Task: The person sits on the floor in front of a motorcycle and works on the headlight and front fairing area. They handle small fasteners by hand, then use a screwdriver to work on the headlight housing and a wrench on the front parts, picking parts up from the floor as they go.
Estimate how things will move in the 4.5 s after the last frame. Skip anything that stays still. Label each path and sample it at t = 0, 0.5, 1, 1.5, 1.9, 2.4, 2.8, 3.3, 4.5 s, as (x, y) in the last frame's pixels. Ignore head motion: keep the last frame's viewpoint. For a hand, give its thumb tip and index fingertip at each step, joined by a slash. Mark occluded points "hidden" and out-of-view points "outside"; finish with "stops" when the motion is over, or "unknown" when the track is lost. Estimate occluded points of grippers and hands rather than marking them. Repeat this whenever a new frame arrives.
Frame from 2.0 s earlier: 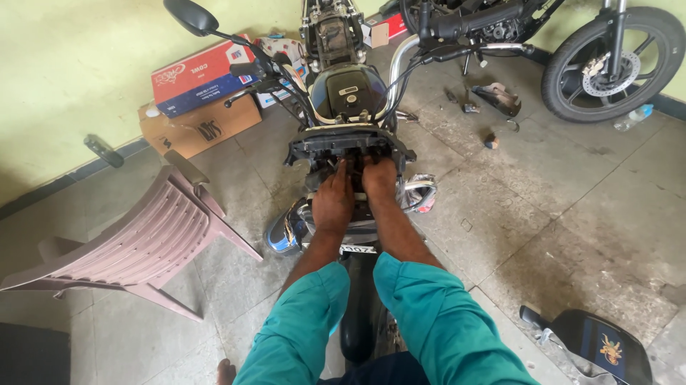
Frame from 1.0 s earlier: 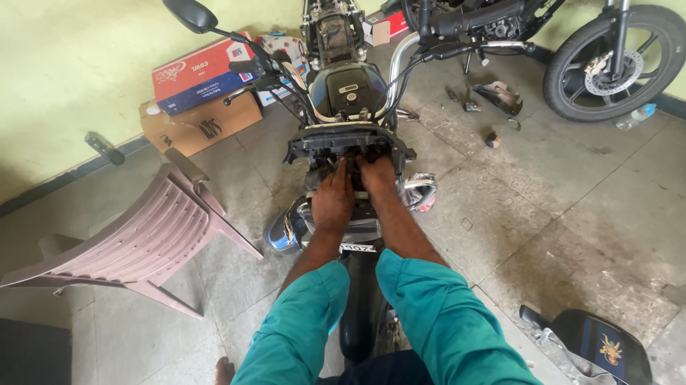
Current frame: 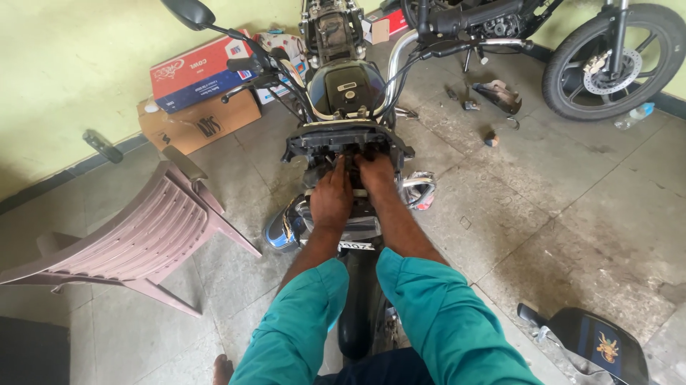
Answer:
motorcycle handlebar and headlight assembly: (347, 155) (348, 154) (350, 154) (355, 157) (358, 162) (352, 170) stops
handful of small screws and nuts: hidden hidden hidden hidden hidden (311, 330) (328, 352) (332, 351) (337, 348)
left hand: (347, 174)/(341, 155) (347, 174)/(342, 155) (350, 173)/(344, 154) (316, 186)/(312, 176) (250, 314)/(263, 302) (288, 312)/(318, 291) (299, 334)/(337, 309) (303, 337)/(343, 314) (312, 340)/(352, 320)
right hand: (355, 155)/(358, 153) (366, 153)/(364, 152) (363, 151)/(363, 152) (376, 149)/(382, 144) (385, 150)/(390, 150) (396, 271)/(393, 265) (351, 357)/(346, 345) (338, 372)/(330, 356) outside/(326, 373)

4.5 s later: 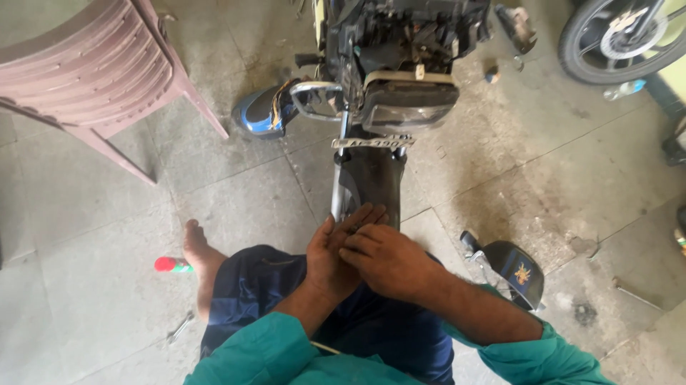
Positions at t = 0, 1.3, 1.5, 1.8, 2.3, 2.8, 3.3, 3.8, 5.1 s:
left hand: (328, 217)/(373, 205) (338, 218)/(362, 226) (341, 218)/(350, 226) (348, 216)/(352, 221) (352, 215)/(351, 208) (354, 134)/(350, 129) outside outside (384, 35)/(375, 34)
right hand: (357, 264)/(341, 249) (365, 220)/(360, 221) (370, 215)/(363, 216) (371, 216)/(360, 211) (359, 214)/(359, 209) (381, 128)/(384, 122) (381, 44)/(381, 35) (389, 30)/(402, 34) (397, 31)/(406, 35)

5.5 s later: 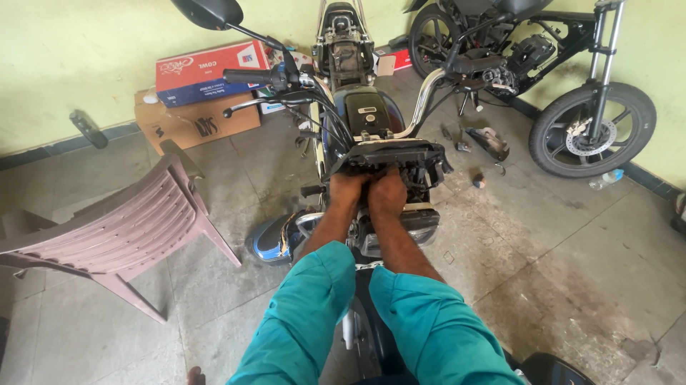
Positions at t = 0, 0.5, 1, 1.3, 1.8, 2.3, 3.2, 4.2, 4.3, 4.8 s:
right hand: (378, 175)/(383, 174) (376, 175)/(381, 175) (374, 176)/(380, 175) (371, 177)/(375, 175) (369, 178)/(370, 176) (370, 177)/(372, 173) (368, 177)/(372, 181) (369, 176)/(370, 175) stops

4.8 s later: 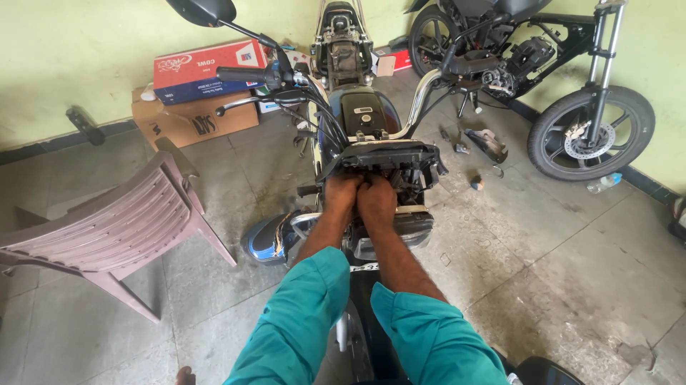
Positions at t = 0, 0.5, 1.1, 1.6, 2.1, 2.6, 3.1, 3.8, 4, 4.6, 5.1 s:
left hand: (362, 178)/(361, 178) (359, 180)/(359, 178) (361, 181)/(363, 178) (358, 181)/(362, 179) (344, 185)/(350, 184) (267, 288)/(281, 279) (183, 383)/(197, 374) outside/(147, 384) outside/(182, 370) outside outside
right hand: (366, 181)/(367, 175) (366, 182)/(369, 175) (365, 183)/(369, 175) (362, 180)/(369, 180) (365, 176)/(373, 182) (360, 176)/(372, 181) outside outside outside outside outside

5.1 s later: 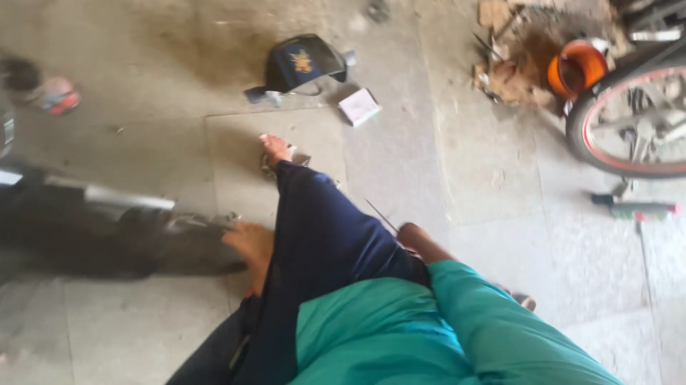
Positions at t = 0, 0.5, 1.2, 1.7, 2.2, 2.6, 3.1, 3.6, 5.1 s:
long screwdriver with dark handle: (392, 227) (367, 224) hidden hidden hidden hidden hidden hidden hidden
left hand: (219, 267)/(221, 264) (226, 248)/(228, 250) (189, 206)/(195, 198) (269, 189)/(286, 186) (283, 188)/(292, 194) (285, 185)/(292, 192) (281, 183)/(289, 190) (264, 179)/(273, 184) (241, 174)/(252, 179)
right hand: (407, 246)/(405, 242) (372, 227)/(376, 224) (452, 217)/(448, 210) (418, 180)/(412, 178) (341, 216)/(340, 211) (341, 214)/(340, 208) stops

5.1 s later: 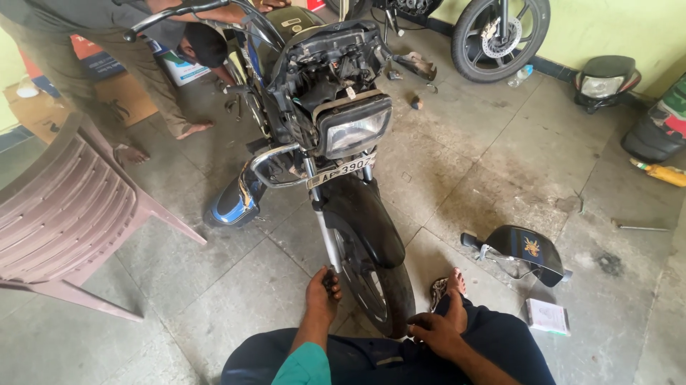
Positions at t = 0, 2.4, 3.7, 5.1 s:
long screwdriver with dark handle: hidden (386, 142) (409, 185) (302, 112)
right hand: (411, 329)/(409, 322) (386, 155)/(384, 150) (404, 197)/(408, 204) (313, 152)/(322, 134)

